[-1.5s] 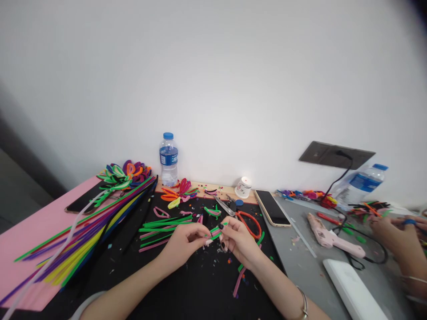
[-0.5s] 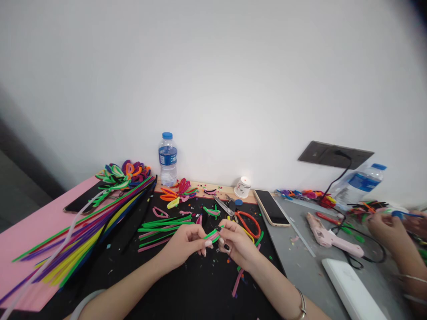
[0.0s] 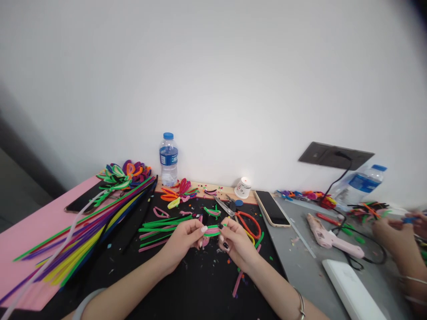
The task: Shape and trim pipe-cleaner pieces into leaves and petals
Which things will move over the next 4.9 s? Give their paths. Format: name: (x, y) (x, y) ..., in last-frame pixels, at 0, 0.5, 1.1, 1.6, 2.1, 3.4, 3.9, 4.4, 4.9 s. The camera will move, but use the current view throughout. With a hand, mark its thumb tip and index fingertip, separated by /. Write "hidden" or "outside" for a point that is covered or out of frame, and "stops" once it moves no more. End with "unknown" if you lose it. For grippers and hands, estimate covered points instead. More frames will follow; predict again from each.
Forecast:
green and pink pipe-cleaner leaf: (213, 231) (213, 231) (211, 236) (211, 238) (212, 238) (212, 249) (211, 247) (208, 251) (205, 255)
left hand: (209, 226)/(204, 235) (209, 225)/(206, 236) (208, 230)/(205, 243) (212, 235)/(205, 248) (212, 235)/(208, 245) (218, 262)/(216, 269) (219, 253)/(218, 262) (216, 248)/(213, 267) (212, 246)/(210, 265)
right hand: (220, 227)/(224, 229) (221, 225)/(225, 229) (218, 230)/(222, 234) (217, 232)/(221, 235) (219, 231)/(222, 234) (212, 244)/(217, 243) (214, 240)/(218, 241) (212, 241)/(218, 242) (213, 245)/(218, 246)

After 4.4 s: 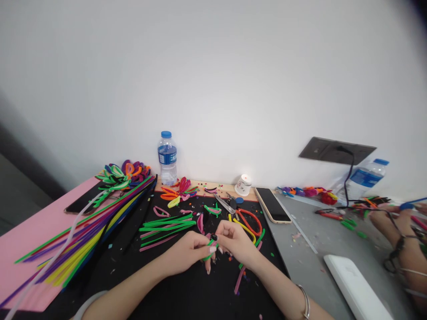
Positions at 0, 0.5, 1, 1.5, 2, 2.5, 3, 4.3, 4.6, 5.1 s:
green and pink pipe-cleaner leaf: (209, 249) (206, 254) (201, 267) (200, 263) (204, 261) (210, 248) (204, 258) hidden (203, 254) (200, 240)
left hand: (217, 246)/(214, 265) (213, 244)/(211, 263) (217, 257)/(211, 272) (218, 252)/(210, 269) (220, 247)/(211, 264) (207, 247)/(203, 262) (215, 241)/(209, 261) (210, 241)/(205, 254) (217, 240)/(210, 258) (211, 225)/(208, 242)
right hand: (213, 239)/(219, 240) (214, 243)/(219, 244) (214, 250)/(212, 248) (213, 243)/(220, 255) (213, 239)/(222, 254) (216, 238)/(223, 248) (216, 236)/(225, 246) (213, 235)/(220, 242) (214, 234)/(221, 245) (238, 218)/(239, 219)

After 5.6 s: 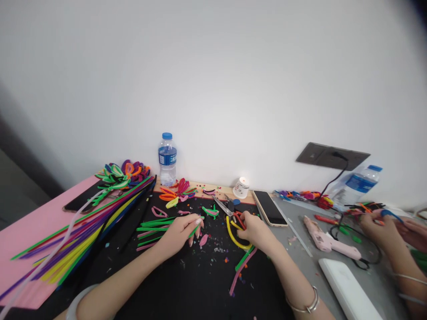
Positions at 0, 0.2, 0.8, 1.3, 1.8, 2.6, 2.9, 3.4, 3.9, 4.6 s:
green and pink pipe-cleaner leaf: (195, 230) (195, 227) (200, 220) (197, 218) hidden hidden hidden hidden (197, 224) hidden
scissors with red and yellow handles: (233, 219) (231, 219) (230, 219) (223, 224) (222, 226) (222, 226) (221, 226) (222, 225) (227, 224) (226, 221)
left hand: (201, 219)/(201, 231) (200, 218)/(202, 228) (204, 209)/(207, 216) (200, 207)/(200, 219) (201, 209)/(200, 222) (199, 212)/(201, 219) (199, 212)/(203, 214) (199, 209)/(201, 220) (205, 211)/(204, 224) (198, 205)/(197, 216)
right hand: (241, 233)/(242, 224) (241, 230)/(241, 225) (227, 226)/(235, 222) (220, 232)/(229, 228) (220, 234)/(230, 232) (221, 235)/(229, 232) (220, 235)/(228, 234) (221, 234)/(230, 233) (225, 235)/(234, 230) (225, 235)/(233, 227)

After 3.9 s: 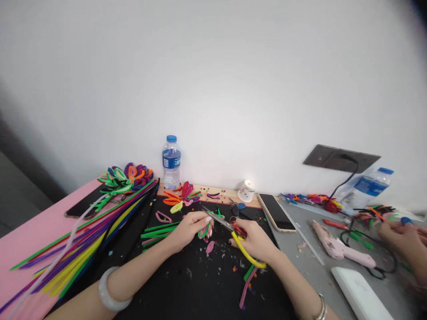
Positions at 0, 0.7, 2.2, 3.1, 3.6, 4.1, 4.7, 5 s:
green and pink pipe-cleaner leaf: (204, 231) hidden (200, 232) (188, 238) (197, 227) hidden hidden hidden
left hand: (212, 217)/(211, 231) (204, 211)/(203, 223) (210, 218)/(211, 229) (203, 234)/(200, 240) (207, 216)/(200, 225) (204, 210)/(202, 221) (206, 215)/(207, 225) (207, 215)/(206, 226)
right hand: (232, 242)/(242, 237) (232, 242)/(240, 234) (231, 242)/(241, 244) (233, 249)/(239, 243) (235, 239)/(239, 230) (231, 242)/(239, 240) (226, 246)/(236, 245) (226, 245)/(237, 246)

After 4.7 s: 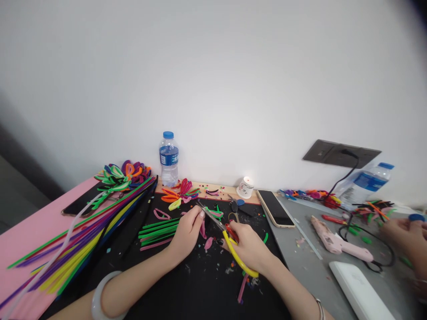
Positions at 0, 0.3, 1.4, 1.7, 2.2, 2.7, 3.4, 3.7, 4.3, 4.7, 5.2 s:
green and pink pipe-cleaner leaf: hidden hidden hidden hidden (191, 226) (193, 226) (195, 228) (196, 229) (190, 245) (193, 230) hidden
left hand: (204, 212)/(205, 221) (204, 212)/(204, 223) (202, 214)/(205, 213) (204, 214)/(205, 224) (206, 215)/(204, 221) (206, 214)/(204, 219) (208, 215)/(206, 222) (208, 217)/(207, 221) (202, 241)/(206, 237) (206, 221)/(206, 224) (208, 215)/(207, 222)
right hand: (223, 242)/(234, 241) (224, 241)/(235, 242) (225, 238)/(238, 243) (225, 239)/(236, 243) (230, 241)/(239, 239) (229, 241)/(237, 236) (227, 240)/(235, 234) (228, 240)/(238, 235) (227, 256)/(235, 244) (229, 242)/(233, 230) (227, 239)/(234, 229)

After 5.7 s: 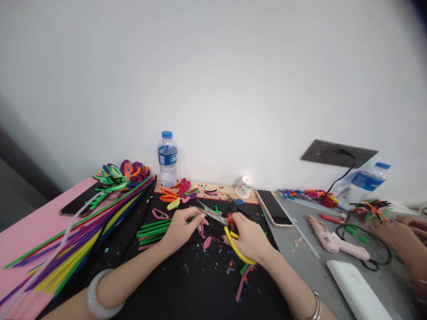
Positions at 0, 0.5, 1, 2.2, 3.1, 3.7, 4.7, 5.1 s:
green and pink pipe-cleaner leaf: hidden hidden hidden (217, 226) (218, 234) (217, 237) (220, 225) (218, 220)
scissors with red and yellow handles: (228, 225) (228, 225) (229, 226) (236, 220) stops
left hand: (205, 214)/(207, 224) (205, 216)/(207, 225) (205, 218)/(207, 227) (219, 227)/(212, 229) (216, 233)/(211, 251) (211, 236)/(203, 249) (185, 213)/(175, 225) (185, 221)/(180, 229)
right hand: (225, 236)/(232, 227) (225, 236)/(232, 228) (233, 232)/(235, 232) (221, 231)/(229, 244) (224, 228)/(225, 240) (220, 230)/(221, 241) (231, 222)/(230, 231) (228, 220)/(233, 232)

